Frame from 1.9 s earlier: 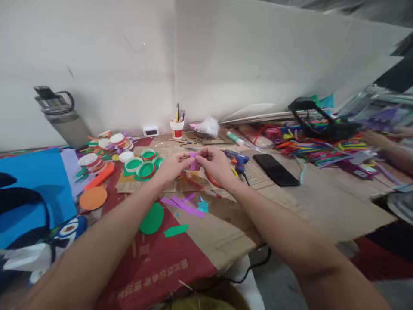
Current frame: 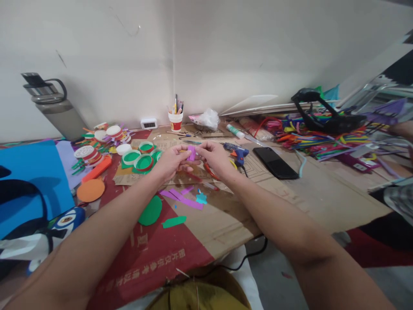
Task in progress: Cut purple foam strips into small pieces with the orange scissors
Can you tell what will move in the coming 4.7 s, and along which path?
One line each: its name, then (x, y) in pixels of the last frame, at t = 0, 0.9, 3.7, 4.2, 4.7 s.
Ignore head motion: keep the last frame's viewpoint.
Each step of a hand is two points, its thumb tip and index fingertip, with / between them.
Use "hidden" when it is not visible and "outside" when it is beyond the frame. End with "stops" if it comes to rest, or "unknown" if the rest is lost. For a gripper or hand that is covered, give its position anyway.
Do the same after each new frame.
orange-handled scissors: (210, 171) (210, 171) (201, 152) (212, 144) (202, 155)
purple foam strip: (191, 153) (190, 154) (177, 143) (187, 153) (191, 157)
left hand: (195, 152)/(194, 151) (193, 151)/(193, 151) (178, 141)/(180, 140) (194, 151)/(190, 152) (198, 160)/(195, 161)
right hand: (195, 148)/(197, 152) (194, 149)/(197, 152) (191, 154)/(192, 154) (197, 147)/(199, 137) (197, 156)/(191, 142)

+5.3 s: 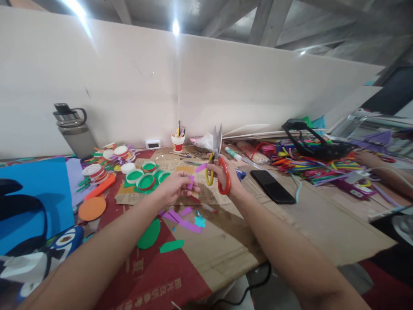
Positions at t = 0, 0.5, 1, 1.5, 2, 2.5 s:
orange-handled scissors: (219, 164) (214, 166) (213, 168) (212, 166) (205, 174) (204, 175)
purple foam strip: (200, 168) (196, 176) (196, 178) (191, 168) (188, 160) (187, 160)
left hand: (196, 181)/(193, 180) (192, 168)/(195, 177) (195, 170)/(197, 179) (196, 173)/(193, 174) (193, 165)/(189, 159) (193, 163)/(188, 158)
right hand: (206, 163)/(208, 157) (202, 168)/(208, 167) (201, 170)/(206, 167) (199, 168)/(200, 161) (194, 172)/(195, 172) (192, 173)/(193, 176)

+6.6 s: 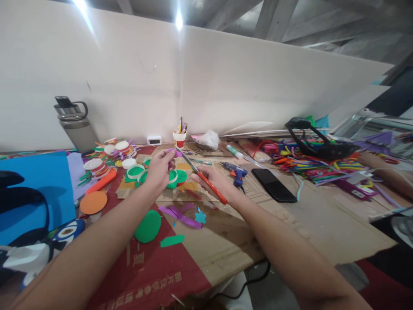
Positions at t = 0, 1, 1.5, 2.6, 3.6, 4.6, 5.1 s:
purple foam strip: (176, 154) (185, 156) stops
left hand: (178, 150)/(175, 153) (185, 156)/(181, 157) stops

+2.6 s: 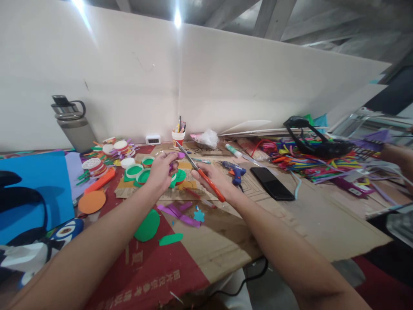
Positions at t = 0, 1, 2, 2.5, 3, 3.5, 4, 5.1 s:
orange-handled scissors: (202, 174) (202, 174) (202, 174) (202, 173) (209, 168) (216, 162) stops
purple foam strip: (181, 156) (181, 157) (182, 157) (182, 157) (183, 152) (196, 161) (199, 165) (201, 166)
left hand: (180, 154)/(178, 156) (181, 156)/(180, 157) (182, 157)/(180, 158) (183, 156)/(179, 157) (185, 157)/(180, 158) (197, 165)/(191, 166) (200, 172)/(198, 172) (192, 161)/(189, 164)

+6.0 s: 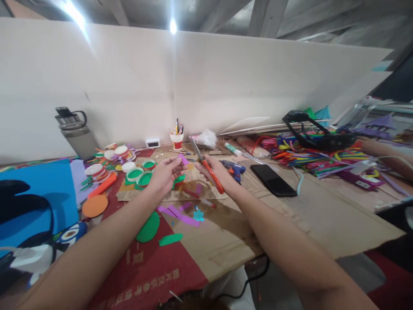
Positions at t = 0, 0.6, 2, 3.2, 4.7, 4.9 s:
orange-handled scissors: (206, 165) (199, 174) (200, 172) (197, 175) stops
purple foam strip: (183, 160) (175, 154) stops
left hand: (183, 157)/(182, 160) (175, 153)/(173, 155) (177, 153)/(175, 156) stops
right hand: (194, 166)/(199, 166) (187, 175)/(196, 178) (186, 173)/(197, 178) (187, 172)/(192, 178) (186, 173)/(194, 180) (186, 174)/(194, 181)

